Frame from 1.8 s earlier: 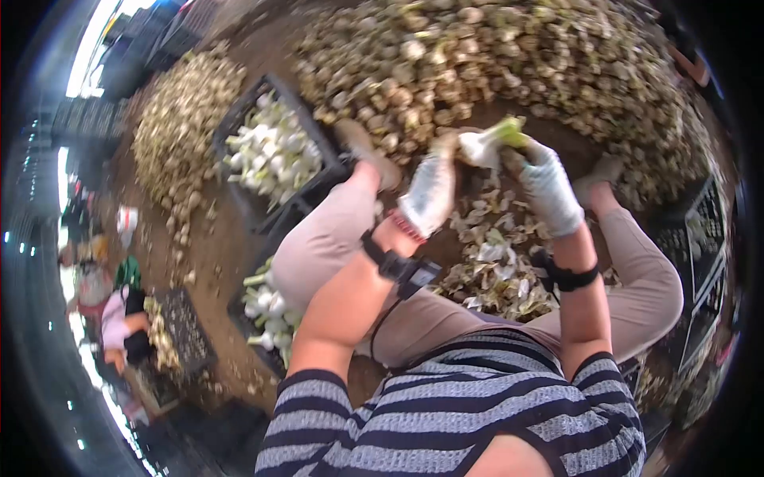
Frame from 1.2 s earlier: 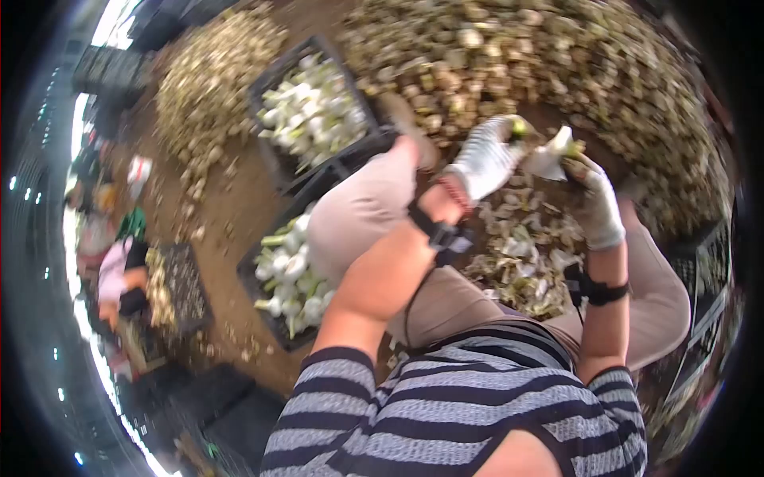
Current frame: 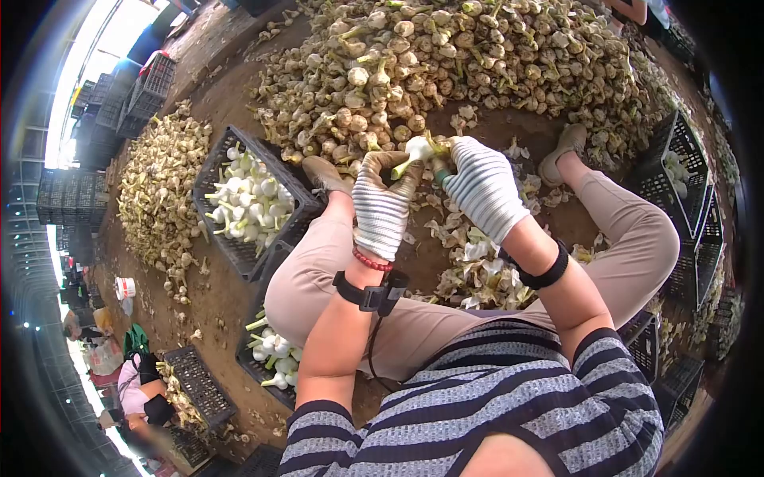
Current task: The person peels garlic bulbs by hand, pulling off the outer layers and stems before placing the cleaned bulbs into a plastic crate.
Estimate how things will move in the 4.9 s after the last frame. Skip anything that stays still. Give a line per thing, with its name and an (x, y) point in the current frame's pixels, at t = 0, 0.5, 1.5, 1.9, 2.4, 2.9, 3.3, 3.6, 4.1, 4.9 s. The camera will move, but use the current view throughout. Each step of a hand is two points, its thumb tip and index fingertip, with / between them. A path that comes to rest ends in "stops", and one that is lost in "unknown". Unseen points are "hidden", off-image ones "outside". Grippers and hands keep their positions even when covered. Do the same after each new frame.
garlic bulb: hidden hidden (452, 123) (417, 152) (419, 152) (423, 152) (429, 158) (434, 165) (438, 172) (444, 162)
left hand: (419, 163)/(406, 159) (419, 164)/(404, 163) (348, 138)/(353, 137) (432, 164)/(406, 132) (437, 169)/(413, 136) (438, 163)/(422, 135) (438, 164)/(428, 140) (454, 179)/(429, 136) (418, 159)/(422, 154) (435, 178)/(438, 163)
right hand: (439, 163)/(452, 156) (460, 161)/(460, 142) (438, 144)/(436, 133) (439, 130)/(426, 130) (436, 133)/(425, 135) (441, 140)/(429, 135) (453, 145)/(440, 144) (455, 158)/(443, 153) (464, 180)/(456, 169) (459, 169)/(467, 163)

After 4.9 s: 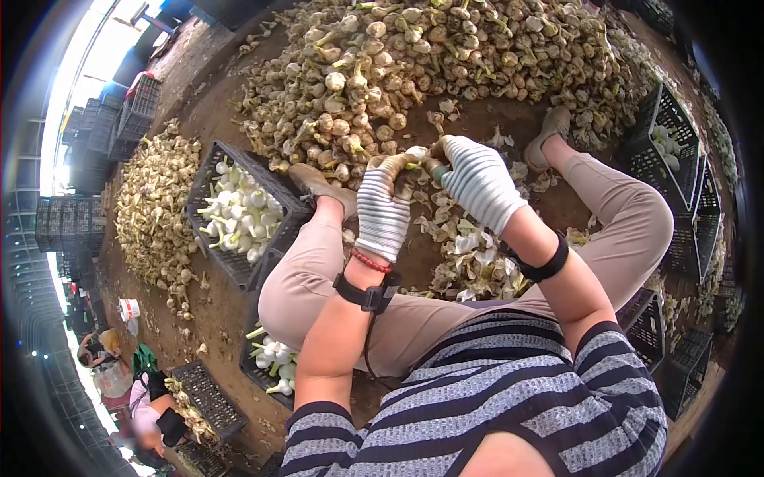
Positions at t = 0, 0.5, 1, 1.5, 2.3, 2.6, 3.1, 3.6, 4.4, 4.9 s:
garlic bulb: (417, 156) (411, 168) (244, 168) hidden hidden hidden hidden hidden hidden hidden
garlic bulb: hidden hidden hidden (445, 105) (392, 151) (390, 154) (390, 155) (391, 157) (403, 179) (355, 153)
left hand: (410, 173)/(411, 158) (387, 168)/(390, 157) (255, 180)/(267, 169) (356, 145)/(361, 139) (404, 167)/(383, 139) (406, 171)/(380, 141) (403, 173)/(375, 148) (389, 160)/(373, 147) (392, 169)/(392, 166) (327, 163)/(332, 154)
right hand: (432, 161)/(440, 155) (460, 164)/(465, 162) (439, 157)/(432, 151) (436, 121)/(435, 113) (401, 135)/(393, 138) (409, 140)/(395, 141) (408, 147)/(394, 146) (415, 155)/(406, 152) (467, 157)/(459, 153) (438, 183)/(422, 167)

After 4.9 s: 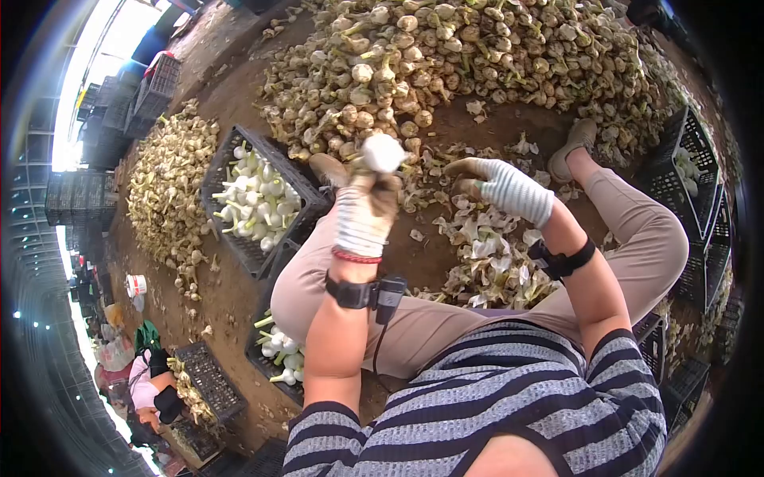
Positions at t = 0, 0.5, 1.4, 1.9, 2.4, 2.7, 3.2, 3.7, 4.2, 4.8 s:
garlic bulb: (476, 109) (475, 105) (410, 140) (412, 143) (417, 146) (418, 144) (418, 145) (424, 150) stops
left hand: (353, 160)/(358, 151) (354, 144)/(368, 141) (420, 163)/(398, 127) (423, 168)/(399, 129) (430, 171)/(406, 129) (429, 169)/(405, 130) (429, 169)/(405, 132) (431, 177)/(414, 137) (436, 176)/(418, 136) (437, 175)/(416, 138)
right hand: (465, 191)/(449, 173) (476, 110)/(479, 99) (435, 126)/(413, 117) (437, 136)/(422, 127) (436, 136)/(423, 125) (441, 136)/(428, 124) (443, 145)/(431, 130) (445, 144)/(435, 133) (447, 147)/(439, 138) (459, 146)/(452, 136)

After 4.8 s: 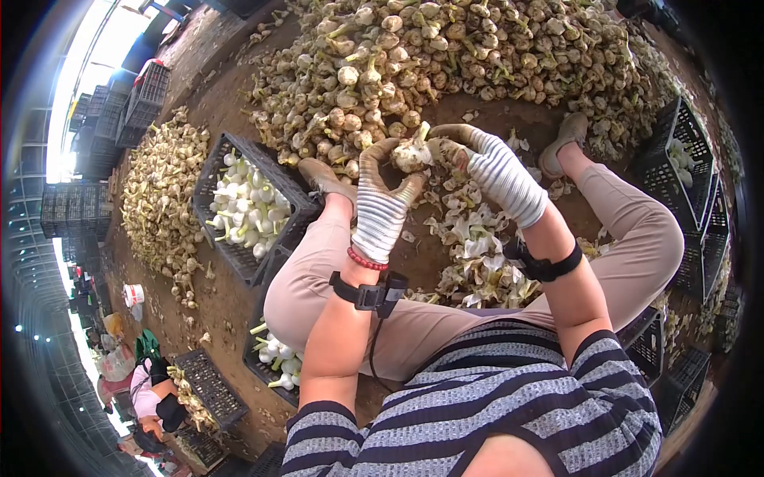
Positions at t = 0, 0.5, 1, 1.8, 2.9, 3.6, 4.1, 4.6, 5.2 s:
garlic bulb: (412, 155) (412, 158) (422, 158) (414, 161) (425, 170) (436, 164) (432, 169) (214, 187) hidden
left hand: (422, 179)/(399, 142) (422, 180)/(399, 146) (419, 176)/(405, 143) (389, 153)/(394, 150) (418, 201)/(435, 178) (415, 196)/(428, 177) (409, 189)/(414, 180) (228, 192)/(236, 183) (360, 151)/(359, 144)
right hand: (443, 148)/(436, 138) (432, 149)/(434, 145) (445, 145)/(435, 140) (441, 166)/(431, 160) (451, 178)/(450, 163) (457, 175)/(458, 157) (462, 163)/(466, 154) (464, 185)/(454, 174) (417, 124)/(414, 119)

